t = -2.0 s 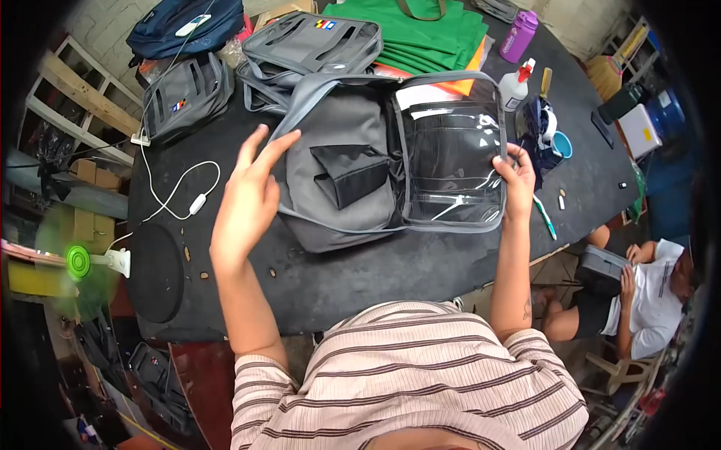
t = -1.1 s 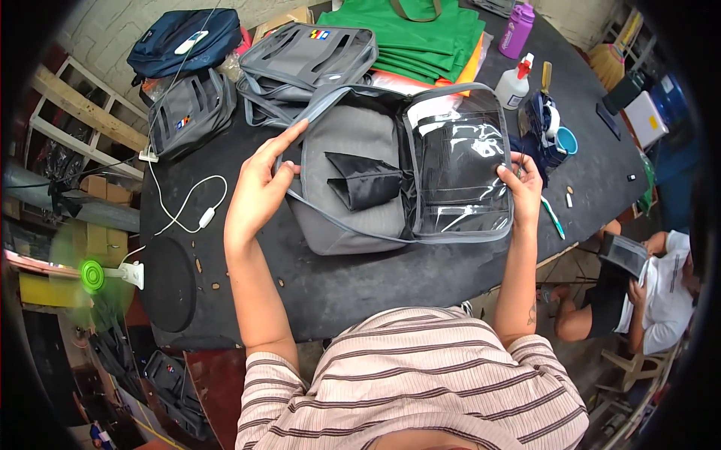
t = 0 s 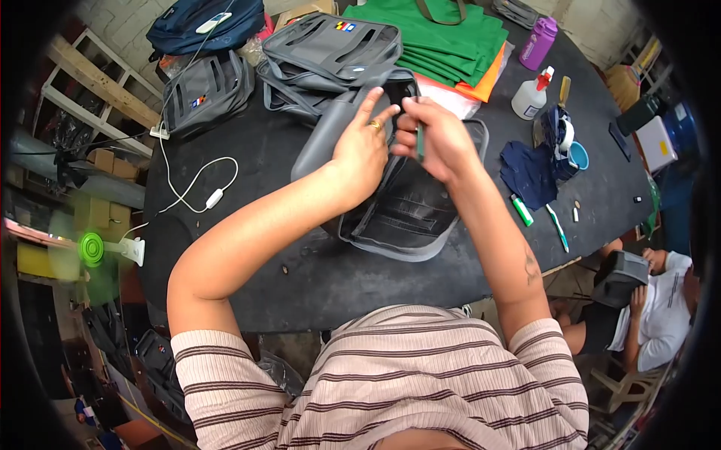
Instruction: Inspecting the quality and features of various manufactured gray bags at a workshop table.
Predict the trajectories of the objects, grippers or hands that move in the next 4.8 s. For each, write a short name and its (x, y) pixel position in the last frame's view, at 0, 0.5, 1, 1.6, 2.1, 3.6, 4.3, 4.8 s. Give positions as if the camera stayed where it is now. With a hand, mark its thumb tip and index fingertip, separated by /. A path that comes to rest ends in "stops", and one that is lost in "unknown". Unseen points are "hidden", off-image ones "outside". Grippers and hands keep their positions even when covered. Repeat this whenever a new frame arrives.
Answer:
gray bag with clear front panel: (389, 180) (365, 169) (367, 170) (367, 173) (365, 174) (361, 175) (359, 173) (366, 183)
green thread snips: (420, 137) (396, 176) (393, 175) (397, 174) (393, 177) (376, 197) (385, 186) (391, 180)
left hand: (370, 177)/(376, 144) (316, 159)/(332, 132) (364, 190)/(351, 169) (363, 190)/(364, 186) (357, 187)/(357, 186) (353, 188)/(349, 189) (354, 186)/(348, 189) (389, 157)/(386, 156)
right hand: (405, 102)/(405, 107) (395, 185)/(403, 177) (391, 185)/(399, 176) (394, 183)/(403, 173) (390, 185)/(398, 175) (376, 208)/(383, 192) (370, 195)/(372, 190) (393, 191)/(406, 174)

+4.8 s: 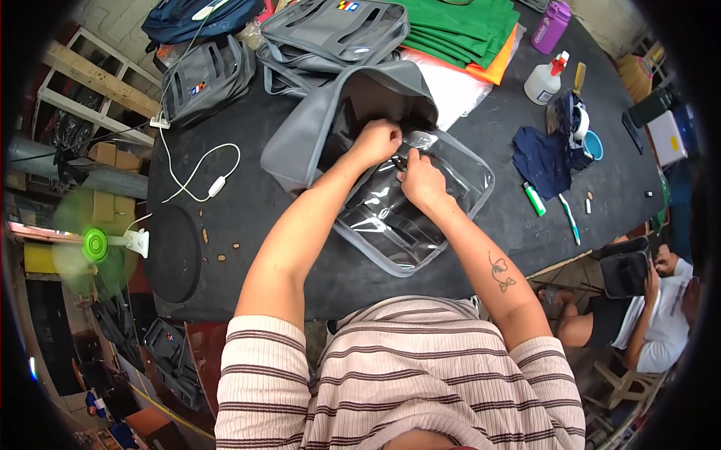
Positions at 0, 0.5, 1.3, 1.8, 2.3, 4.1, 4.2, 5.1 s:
gray bag with clear front panel: (374, 166) (362, 160) (362, 157) (360, 154) (359, 160) (360, 160) (361, 160) (362, 168)
green thread snips: (400, 163) (398, 159) (390, 154) (410, 155) (505, 210) stops
green lighter: (534, 199) (534, 199) (534, 199) (534, 199) (531, 194) hidden hidden (518, 201)
left hand: (397, 140)/(394, 139) (376, 157)/(380, 152) (376, 148)/(373, 147) (379, 132)/(379, 137) (441, 129)/(439, 114) (322, 106)/(331, 93) (318, 104)/(330, 93) (376, 163)/(383, 154)
right hand: (401, 175)/(416, 157) (396, 169)/(406, 157) (390, 163)/(396, 152) (409, 172)/(421, 156) (526, 196)/(537, 185) (386, 156)/(398, 141) (385, 156)/(397, 144) (406, 204)/(404, 180)

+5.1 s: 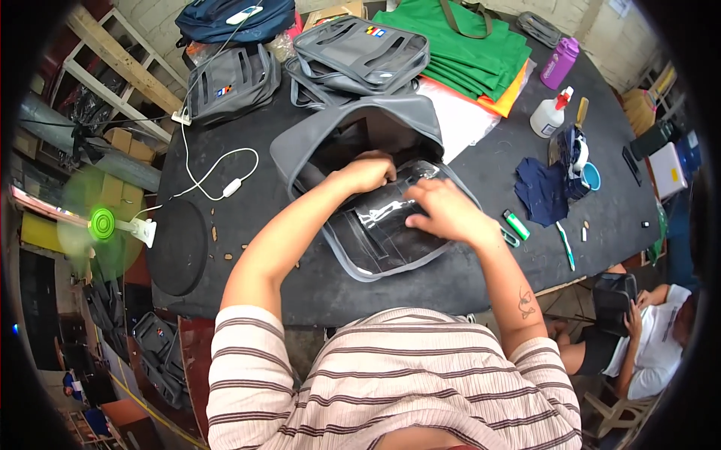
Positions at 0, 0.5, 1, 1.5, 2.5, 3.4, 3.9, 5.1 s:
gray bag with clear front panel: (374, 186) (371, 169) (367, 166) (368, 171) (368, 176) (369, 178) (392, 191) (396, 189)
green thread snips: (508, 237) (495, 229) (429, 141) (380, 180) (511, 211) (503, 229) stops
green and white toothbrush: (566, 245) (566, 245) (566, 245) (566, 245) (566, 245) (560, 238) (459, 175) (373, 170)
left hand: (386, 183)/(394, 175) (378, 173)/(378, 171) (376, 166)/(376, 168) (373, 168)/(373, 169) (404, 156)/(397, 156) (335, 105)/(357, 62) (363, 104)/(369, 104) (355, 119)/(362, 115)
right hand: (413, 221)/(412, 198) (501, 236)/(506, 222) (425, 137)/(427, 134) (392, 193)/(397, 177) (511, 227)/(521, 202) (558, 244)/(568, 239) (480, 202)/(474, 173) (383, 196)/(380, 167)

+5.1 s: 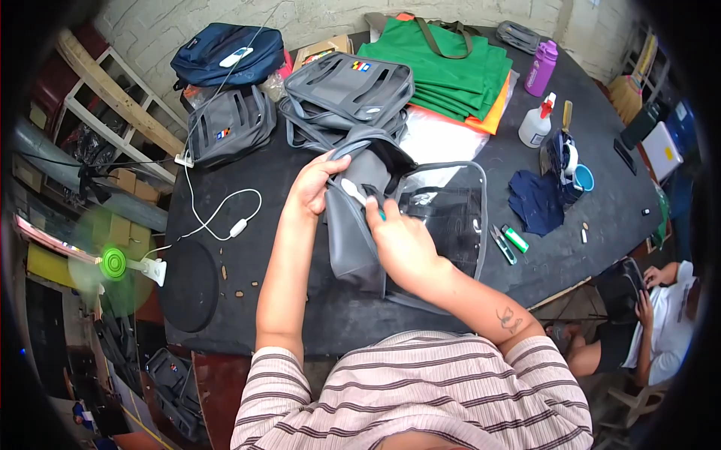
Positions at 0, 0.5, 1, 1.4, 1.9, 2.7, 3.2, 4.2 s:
gray bag with clear front panel: (394, 219) (396, 226) (389, 219) (393, 222) (381, 226) (376, 224) stops
green and white toothbrush: (370, 206) (361, 207) (581, 154) (583, 167) (594, 195) (537, 220) (520, 164) (354, 211)
left hand: (350, 155)/(356, 151) (349, 158)/(356, 150) (340, 191)/(315, 135) (334, 179)/(345, 163) (317, 203)/(332, 154) (313, 206)/(325, 153) (310, 204)/(321, 152) (315, 205)/(333, 152)
right hand: (383, 229)/(377, 201) (386, 223)/(374, 196) (594, 179)/(589, 156) (591, 170)/(590, 170) (600, 208)/(598, 195) (551, 234)/(546, 217) (530, 192)/(525, 173) (401, 213)/(378, 198)

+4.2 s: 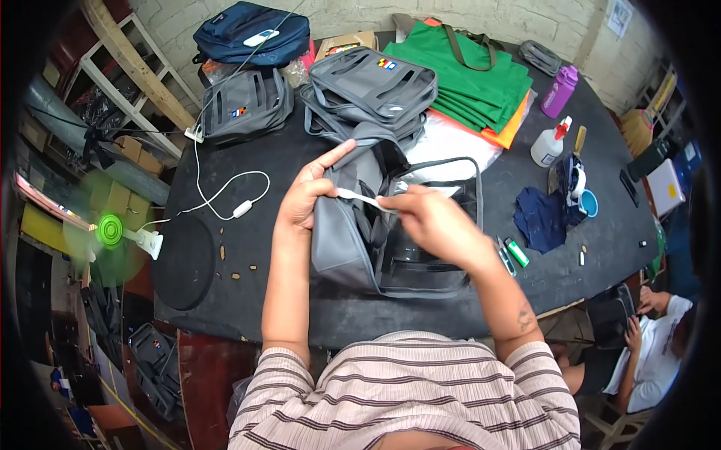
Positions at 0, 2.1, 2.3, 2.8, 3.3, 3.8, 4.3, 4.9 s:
gray bag with clear front panel: (389, 222) (388, 271) (392, 234) (345, 216) (371, 229) (377, 219) (380, 218) (353, 219)
green and white toothbrush: (374, 202) (513, 223) stops
left hand: (332, 193)/(356, 143) (404, 190)/(435, 180) (393, 178)/(435, 171) (302, 152)/(333, 116) (369, 188)/(409, 184) (368, 175)/(376, 151) (361, 160)/(386, 159) (363, 161)/(373, 151)
right hand: (416, 211)/(395, 194) (296, 224)/(305, 193) (439, 131)/(437, 136) (420, 163)/(405, 176) (432, 168)/(432, 183) (415, 174)/(411, 147) (423, 123)/(418, 130) (450, 192)/(415, 182)

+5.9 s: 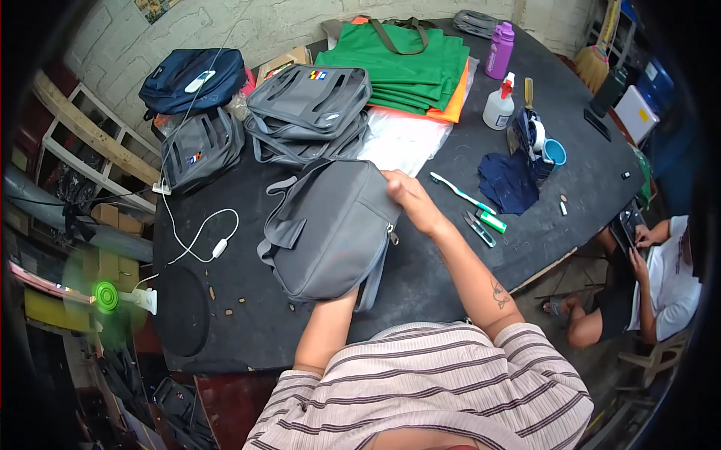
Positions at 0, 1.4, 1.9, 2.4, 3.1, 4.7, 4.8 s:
gray bag with clear front panel: (332, 231) (382, 203) (381, 200) (379, 211) (381, 205) (384, 177) (383, 177)
green thread snips: (479, 229) (479, 229) (479, 229) (479, 229) (479, 229) (391, 144) (390, 140)
left hand: (364, 207)/(350, 181) (277, 226)/(305, 198) (282, 209)/(295, 191) (311, 211)/(329, 200) (384, 148)/(385, 144) (370, 125)/(368, 124) (370, 123)/(367, 124)
right hand: (392, 179)/(372, 178) (473, 169)/(453, 158) (476, 155)/(459, 146) (469, 155)/(437, 146) (403, 154)/(387, 150) (400, 148)/(409, 138) (400, 146)/(408, 137)

